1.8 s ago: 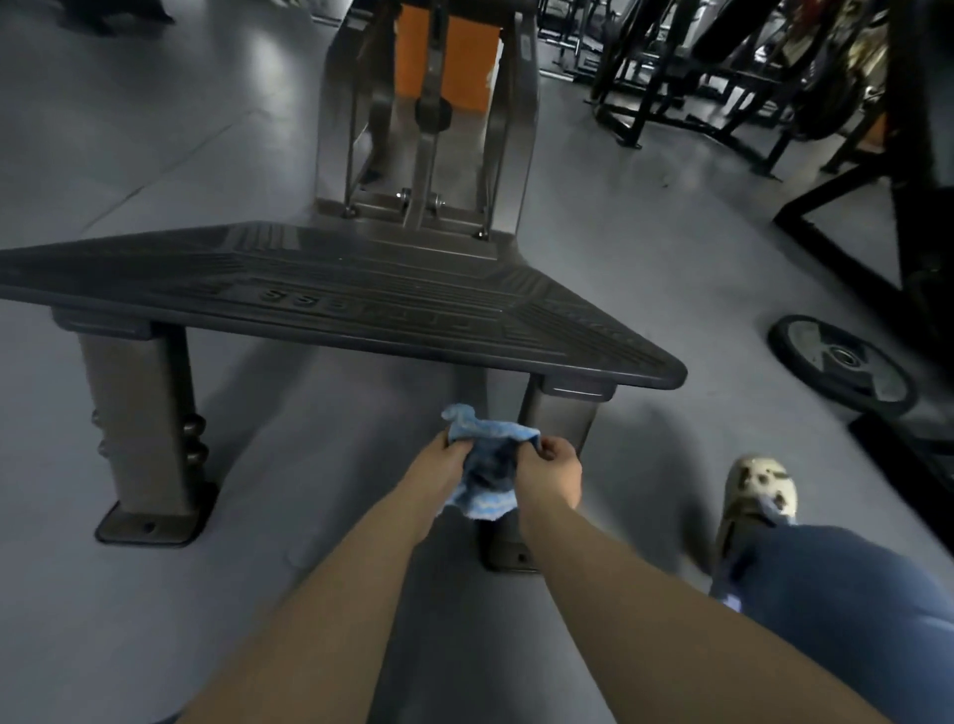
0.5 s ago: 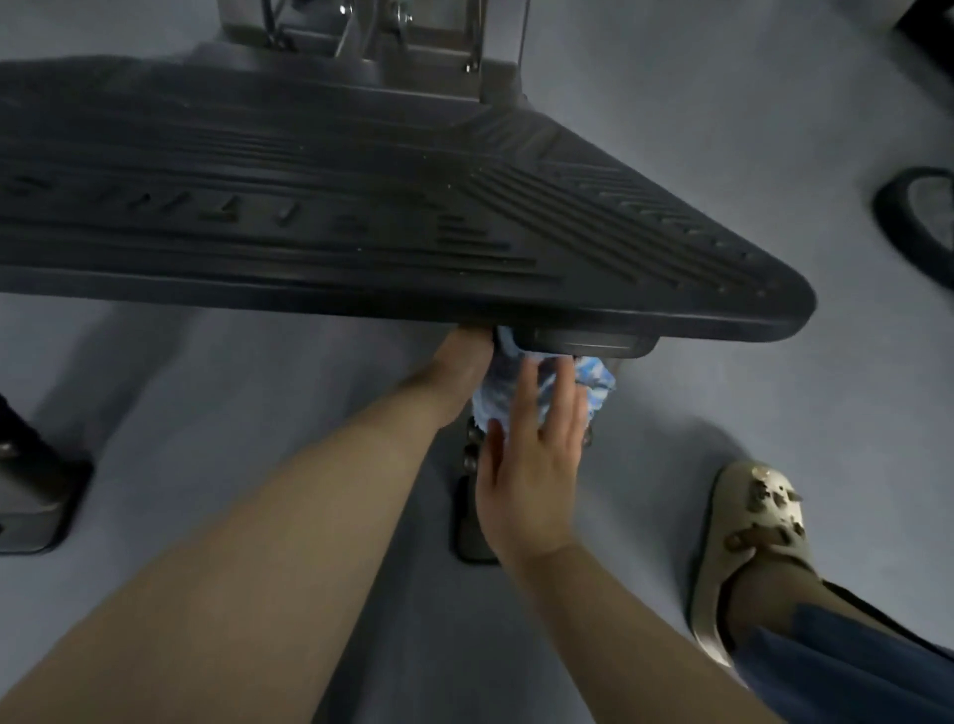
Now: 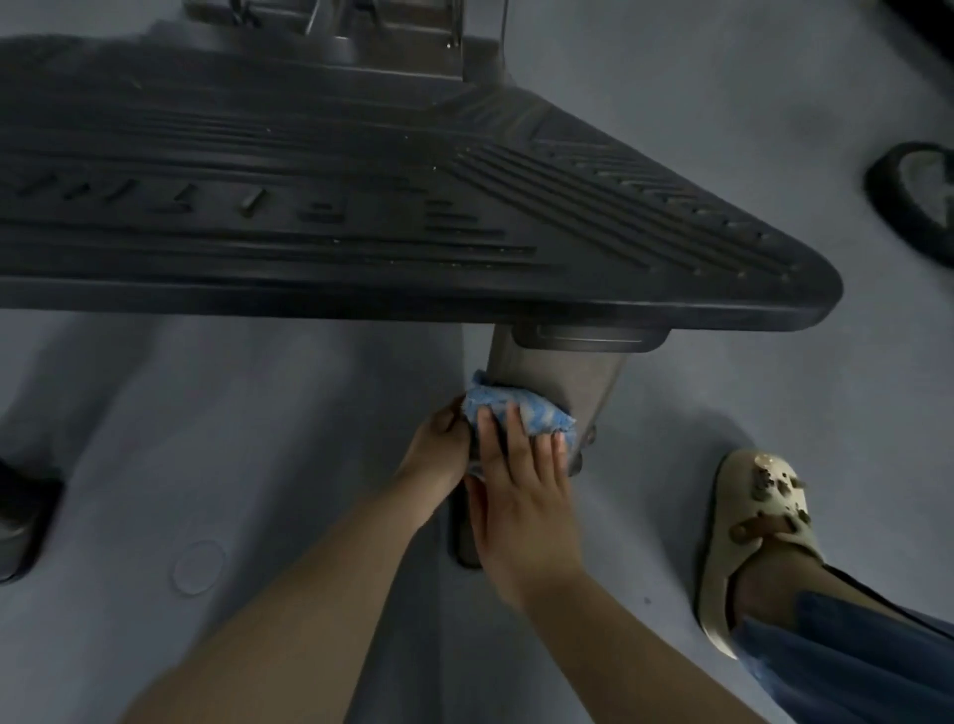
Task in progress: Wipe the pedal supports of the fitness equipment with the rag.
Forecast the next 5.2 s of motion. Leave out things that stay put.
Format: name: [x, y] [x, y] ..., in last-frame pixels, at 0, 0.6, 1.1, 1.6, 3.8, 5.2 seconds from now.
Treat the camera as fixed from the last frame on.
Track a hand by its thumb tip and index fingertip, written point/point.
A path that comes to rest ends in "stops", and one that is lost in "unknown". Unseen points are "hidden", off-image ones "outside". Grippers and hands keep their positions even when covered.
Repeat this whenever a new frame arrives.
blue patterned rag: [517, 419] [520, 425] [508, 451] [502, 462] [546, 430] [534, 393]
left hand: [463, 404]/[486, 399] [468, 393]/[488, 389] [452, 440]/[471, 426] [450, 440]/[479, 461] [502, 420]/[444, 430] [596, 349]/[505, 365]
right hand: [475, 469]/[490, 395] [475, 474]/[488, 414] [476, 510]/[483, 446] [478, 526]/[477, 456] [556, 456]/[615, 376] [584, 326]/[577, 339]

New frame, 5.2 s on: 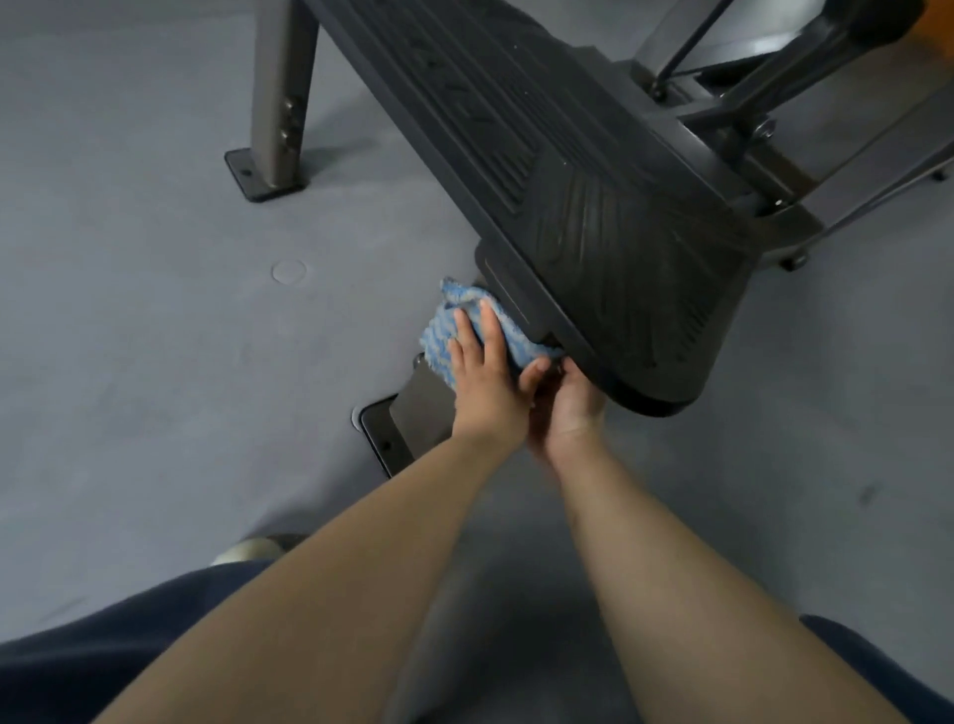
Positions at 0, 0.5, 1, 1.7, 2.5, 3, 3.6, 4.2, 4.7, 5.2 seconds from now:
blue patterned rag: [477, 331] [452, 372] [483, 324] [447, 402] [435, 431] [428, 431] [418, 446] [477, 436] [598, 452] [654, 500]
left hand: [539, 354]/[480, 296] [502, 395]/[450, 343] [555, 323]/[486, 274] [479, 430]/[447, 378] [456, 427]/[415, 393] [453, 448]/[420, 403] [443, 460]/[403, 426] [462, 439]/[488, 448] [572, 456]/[587, 415] [657, 531]/[631, 444]
right hand: [557, 346]/[537, 337] [507, 393]/[501, 424] [552, 343]/[543, 341] [498, 414]/[489, 409] [477, 425]/[469, 428] [485, 432]/[473, 412] [451, 443]/[444, 428] [510, 435]/[489, 415] [634, 458]/[610, 407] [651, 492]/[659, 444]

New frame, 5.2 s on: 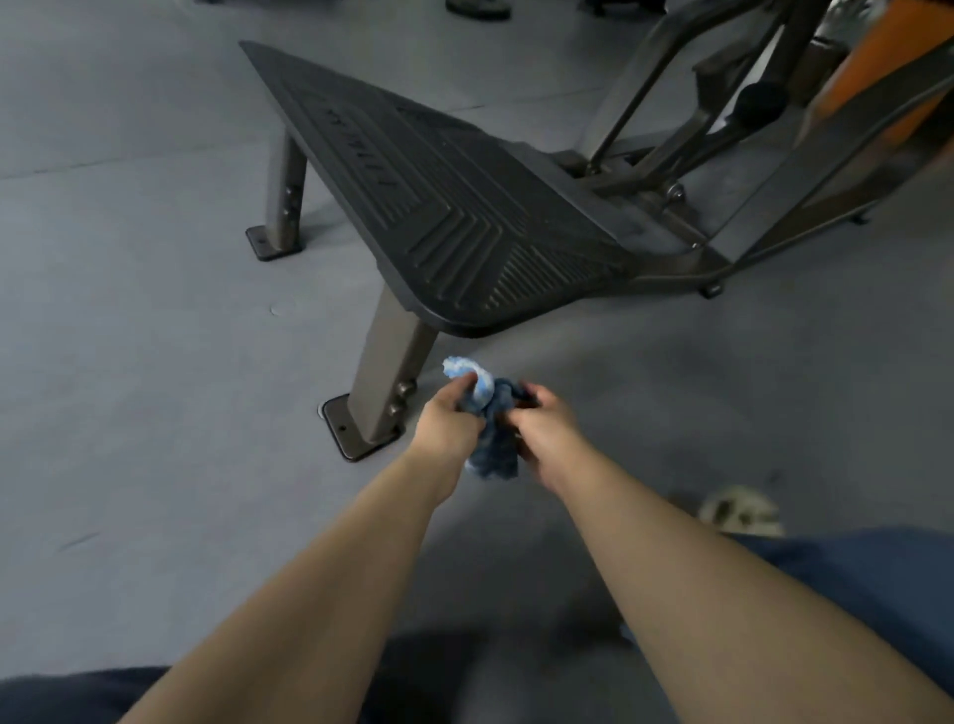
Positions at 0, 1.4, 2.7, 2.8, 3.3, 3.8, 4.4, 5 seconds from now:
blue patterned rag: [489, 415] [640, 294] [640, 272] [637, 271] [673, 270] [647, 271] [684, 275] [718, 272]
left hand: [475, 424]/[469, 375] [663, 296]/[619, 301] [635, 284]/[625, 281] [628, 284]/[619, 283] [669, 282]/[657, 280] [637, 285]/[638, 279] [682, 281]/[665, 285] [718, 271]/[713, 271]
right hand: [490, 412]/[502, 384] [674, 286]/[661, 265] [635, 268]/[617, 249] [635, 270]/[613, 248] [671, 276]/[654, 256] [651, 286]/[635, 256] [708, 304]/[676, 275] [727, 263]/[717, 270]

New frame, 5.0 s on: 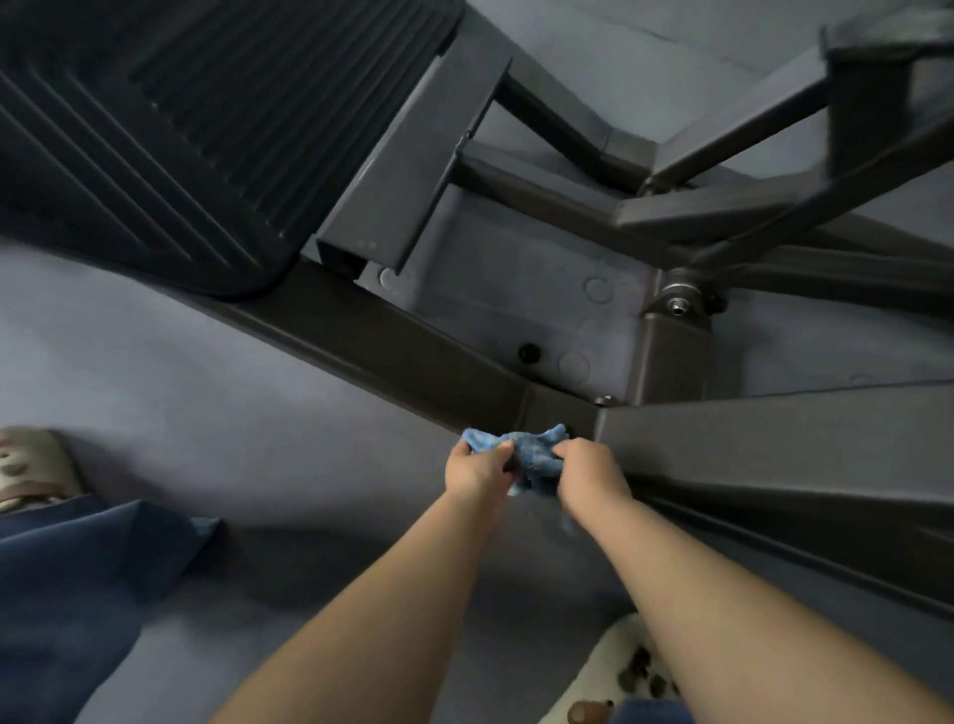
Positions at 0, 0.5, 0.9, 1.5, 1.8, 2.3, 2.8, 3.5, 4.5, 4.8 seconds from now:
blue patterned rag: [526, 454] [569, 436] [536, 350] [528, 398] [528, 401] [417, 350] [395, 341] [429, 360] [541, 426] [535, 430]
left hand: [510, 449]/[507, 444] [557, 409]/[527, 340] [537, 304]/[491, 298] [481, 377]/[489, 345] [522, 421]/[548, 393] [418, 385]/[413, 352] [405, 377]/[399, 336] [424, 419]/[433, 365] [473, 458]/[506, 448] [466, 479]/[471, 469]
right hand: [563, 459]/[556, 457] [616, 442]/[583, 420] [615, 364]/[595, 354] [595, 404]/[574, 393] [548, 385]/[556, 395] [422, 310]/[419, 320] [412, 309]/[417, 342] [447, 333]/[449, 355] [517, 531]/[551, 474] [528, 518]/[563, 459]

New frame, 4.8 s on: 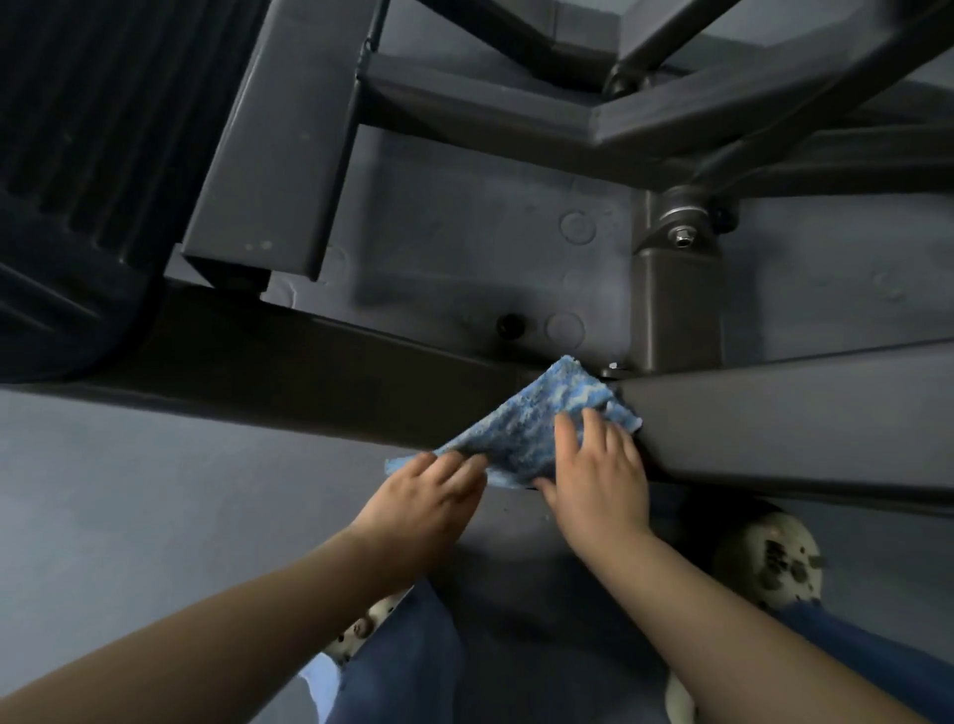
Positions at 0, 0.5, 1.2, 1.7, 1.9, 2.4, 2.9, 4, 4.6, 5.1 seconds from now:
blue patterned rag: [534, 430] [526, 428] [436, 418] [310, 393] [289, 394] [294, 393] [217, 361] [569, 443] [681, 359] [479, 163]
left hand: [465, 518]/[468, 494] [534, 493]/[531, 455] [398, 436]/[407, 432] [254, 411]/[259, 398] [241, 395]/[234, 376] [241, 405]/[223, 388] [160, 365]/[113, 348] [544, 469]/[544, 471] [669, 331]/[634, 316] [456, 133]/[437, 143]
right hand: [545, 533]/[572, 453] [561, 396]/[553, 350] [421, 374]/[406, 331] [280, 349]/[283, 290] [274, 355]/[297, 291] [326, 416]/[321, 363] [276, 437]/[229, 365] [610, 517]/[595, 470] [772, 361]/[747, 336] [571, 166]/[554, 154]

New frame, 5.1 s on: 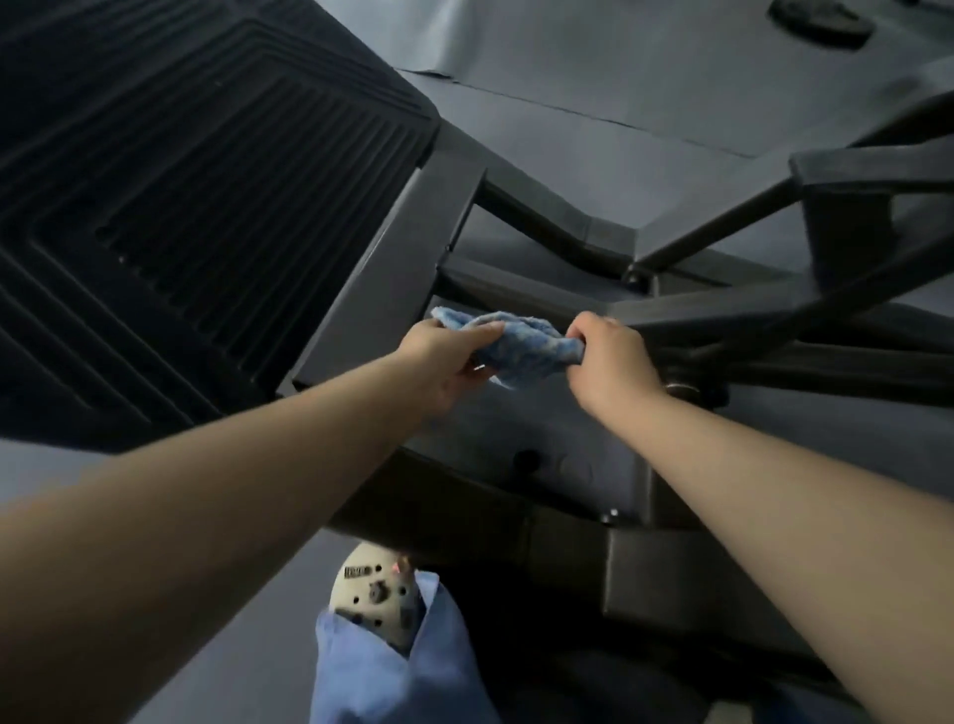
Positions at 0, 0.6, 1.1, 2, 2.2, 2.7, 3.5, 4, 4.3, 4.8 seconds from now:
blue patterned rag: [514, 343] [479, 281] [484, 277] [594, 311] [614, 316] [706, 318] [761, 303] [667, 325] [690, 323] [640, 327]
left hand: [500, 326]/[487, 326] [478, 296]/[476, 307] [470, 292]/[472, 297] [578, 321]/[566, 320] [603, 321]/[605, 326] [688, 329]/[694, 329] [770, 327]/[789, 280] [641, 341]/[651, 329] [651, 351]/[710, 310] [554, 364]/[612, 338]
right hand: [580, 353]/[568, 344] [493, 291]/[492, 269] [500, 299]/[482, 263] [603, 329]/[599, 342] [624, 333]/[620, 338] [734, 342]/[727, 328] [795, 328]/[807, 318] [683, 352]/[705, 347] [718, 347]/[737, 340] [670, 347]/[695, 340]

